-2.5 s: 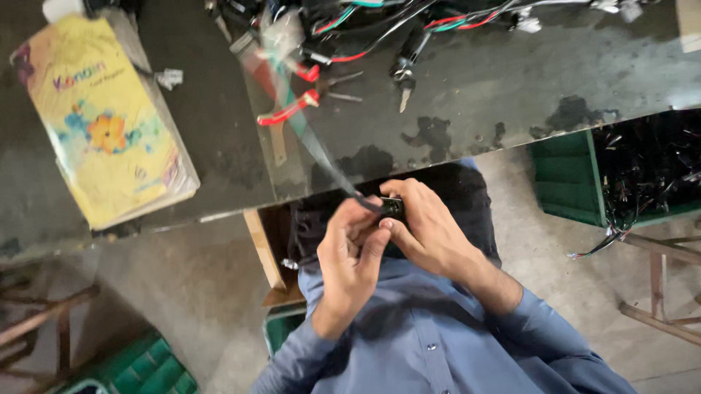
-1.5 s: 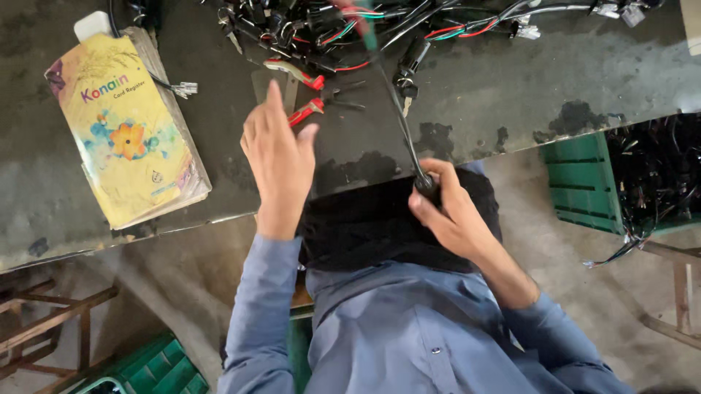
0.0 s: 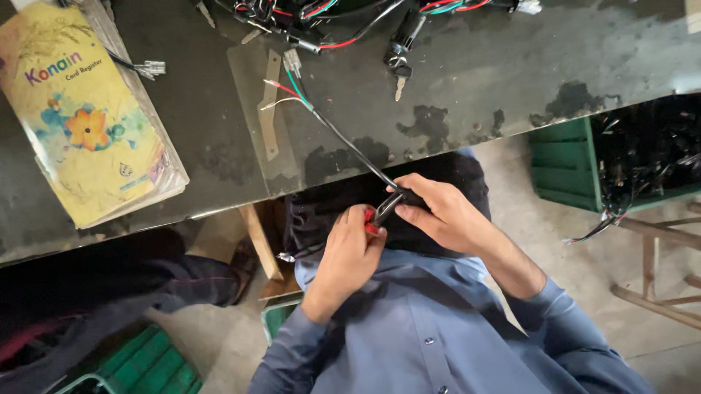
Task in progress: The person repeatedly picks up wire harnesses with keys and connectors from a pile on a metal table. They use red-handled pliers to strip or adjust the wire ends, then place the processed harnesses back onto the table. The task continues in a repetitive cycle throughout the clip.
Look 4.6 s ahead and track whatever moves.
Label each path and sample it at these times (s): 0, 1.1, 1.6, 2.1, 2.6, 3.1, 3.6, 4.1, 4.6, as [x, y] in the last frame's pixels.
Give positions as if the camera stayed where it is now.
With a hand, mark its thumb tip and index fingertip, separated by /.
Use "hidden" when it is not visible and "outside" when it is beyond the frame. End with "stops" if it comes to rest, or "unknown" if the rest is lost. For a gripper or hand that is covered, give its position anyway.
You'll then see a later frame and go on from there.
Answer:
red-handled needle-nose pliers: [376, 218] [378, 202] [325, 95] stops
black wire harness with key switch: [365, 161] [512, 136] hidden hidden hidden hidden hidden hidden hidden
black wire harness with key switch: [449, 7] [449, 7] outside [398, 179] [442, 202] [358, 179] [352, 152] [366, 150] [362, 202]
left hand: [383, 229]/[373, 217] [387, 204]/[369, 186] [460, 17]/outside [399, 202]/[410, 199] [419, 225]/[415, 209] [349, 195]/[367, 209] [378, 180]/[380, 164] [396, 200]/[385, 169] [395, 214]/[389, 192]
right hand: [399, 209]/[395, 185] [493, 168]/[497, 148] [397, 210]/[400, 201] [384, 247]/[374, 234] [487, 160]/[455, 177] [381, 236]/[375, 223] [398, 204]/[387, 190] [404, 206]/[397, 185] [394, 223]/[390, 193]

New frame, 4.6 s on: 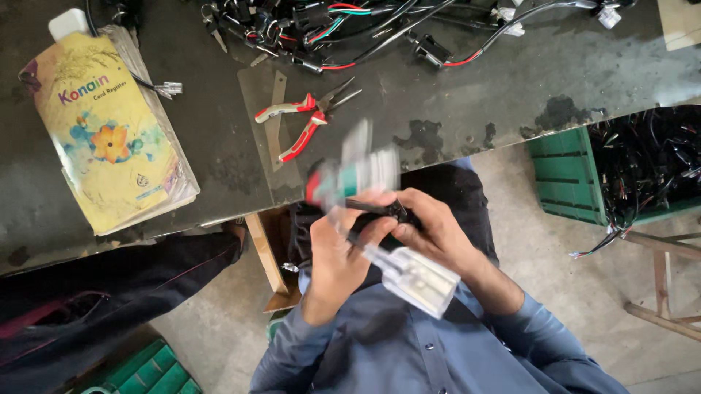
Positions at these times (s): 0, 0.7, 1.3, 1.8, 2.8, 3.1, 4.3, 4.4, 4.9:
red-handled needle-nose pliers: [315, 112] [315, 112] [315, 112] [315, 112] [318, 158] [384, 222] [381, 220] [380, 226] [384, 229]
black wire harness with key switch: [359, 208] [343, 218] [336, 208] [331, 240] [396, 141] [362, 183] [360, 169] [360, 188] [365, 182]
left hand: [389, 219]/[383, 197] [384, 218]/[362, 191] [379, 234]/[365, 208] [393, 233]/[390, 209] [333, 161]/[319, 153] [393, 233]/[386, 219] [394, 228]/[382, 218] [393, 228]/[386, 211] [389, 231]/[378, 222]
right hand: [391, 229]/[387, 200] [382, 236]/[387, 205] [387, 247]/[382, 218] [389, 237]/[391, 211] [408, 196]/[410, 174] [409, 230]/[395, 199] [395, 216]/[401, 195] [399, 233]/[399, 212] [398, 221]/[405, 201]

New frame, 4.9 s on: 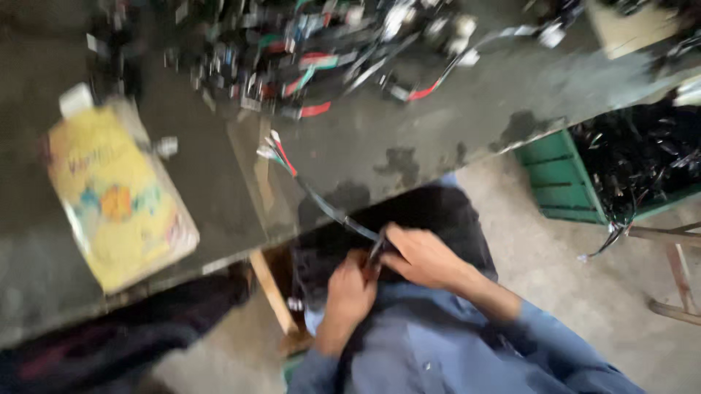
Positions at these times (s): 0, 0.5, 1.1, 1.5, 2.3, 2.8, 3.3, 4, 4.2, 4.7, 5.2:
red-handled needle-nose pliers: [371, 260] [306, 178] stops
black wire harness with key switch: [463, 57] [476, 52] [401, 227] [422, 234] [304, 211] [322, 225] [414, 233] [352, 237] [338, 238] [348, 244] [347, 246]
left hand: [378, 262]/[366, 255] [386, 225]/[366, 195] [384, 249]/[385, 250] [404, 259]/[395, 264] [306, 228]/[320, 223] [315, 259]/[339, 266] [385, 256]/[388, 263] [354, 241]/[346, 230] [362, 253]/[354, 238] [365, 257]/[351, 242] [376, 260]/[375, 249]
right hand: [380, 251]/[385, 232] [512, 45]/[523, 12] [428, 223]/[412, 201] [439, 200]/[441, 190] [359, 253]/[365, 234] [367, 253]/[363, 237] [398, 250]/[374, 234] [376, 261]/[372, 246] [373, 262]/[369, 242] [374, 271]/[366, 250] [382, 268]/[388, 254]

